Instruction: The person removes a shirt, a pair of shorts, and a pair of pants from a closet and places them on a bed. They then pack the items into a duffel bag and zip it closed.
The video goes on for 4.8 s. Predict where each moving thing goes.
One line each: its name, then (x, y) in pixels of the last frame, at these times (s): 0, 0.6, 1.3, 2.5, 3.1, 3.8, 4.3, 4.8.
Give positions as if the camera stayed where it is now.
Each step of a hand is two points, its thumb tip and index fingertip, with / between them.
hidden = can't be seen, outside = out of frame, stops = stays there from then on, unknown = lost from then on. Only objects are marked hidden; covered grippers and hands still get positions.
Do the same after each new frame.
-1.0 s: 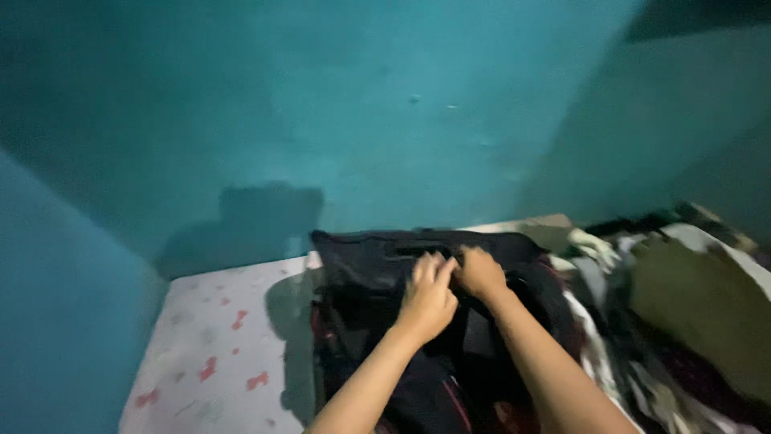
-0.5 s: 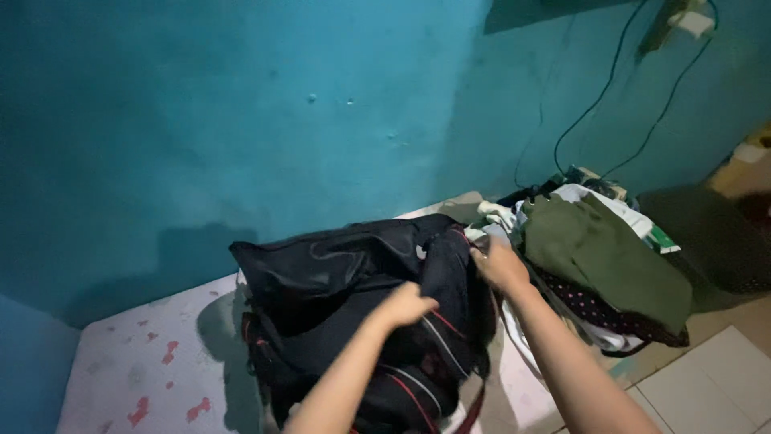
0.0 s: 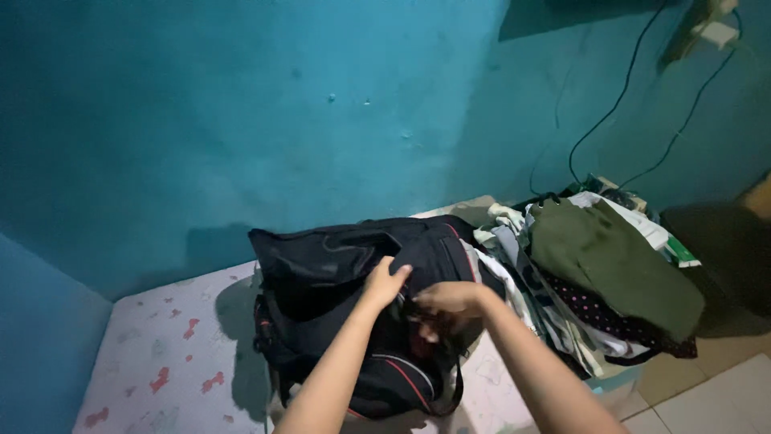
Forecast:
black duffel bag: (364, 304) (353, 304) (375, 297) (367, 298) (369, 300) (353, 301) stops
left hand: (411, 270)/(397, 260) (386, 263)/(372, 244) (420, 333)/(419, 292) (428, 303)/(409, 296) (425, 298)/(410, 288) (420, 287)/(388, 275) (425, 280)/(418, 273) (428, 281)/(414, 270)
right hand: (422, 305)/(414, 305) (431, 341)/(441, 321) (436, 320)/(445, 316) (429, 287)/(430, 288) (430, 279)/(434, 280) (438, 257)/(440, 253) (435, 257)/(440, 254) (439, 239)/(446, 232)

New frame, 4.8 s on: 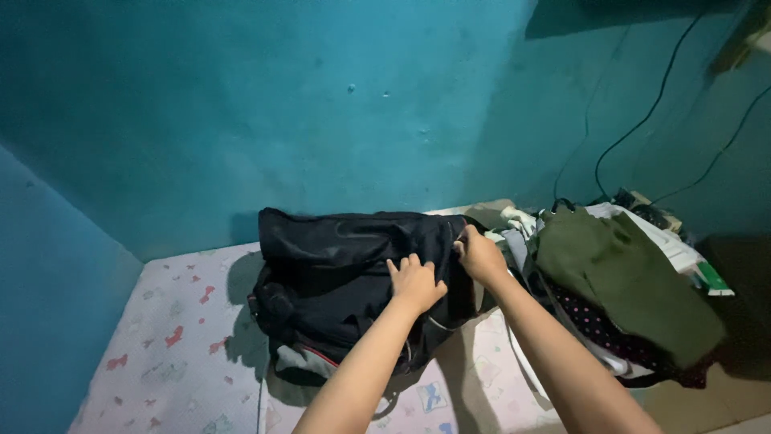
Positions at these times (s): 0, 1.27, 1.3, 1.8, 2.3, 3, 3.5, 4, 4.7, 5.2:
black duffel bag: (366, 292) (352, 302) (353, 302) (360, 305) (355, 302) (387, 293) (375, 286) (383, 285) (386, 287) (396, 288)
left hand: (441, 285)/(429, 272) (442, 267)/(436, 267) (444, 268)/(437, 269) (418, 308)/(408, 293) (327, 382)/(368, 314) (362, 314)/(359, 291) (370, 276)/(366, 283) (419, 300)/(399, 289) (413, 293)/(409, 292) (418, 297)/(413, 293)
right hand: (458, 244)/(466, 238) (446, 238)/(455, 225) (447, 236)/(457, 224) (448, 232)/(460, 224) (423, 266)/(428, 236) (435, 303)/(436, 303) (419, 320)/(421, 285) (441, 288)/(446, 299) (420, 304)/(439, 292) (426, 294)/(439, 294)

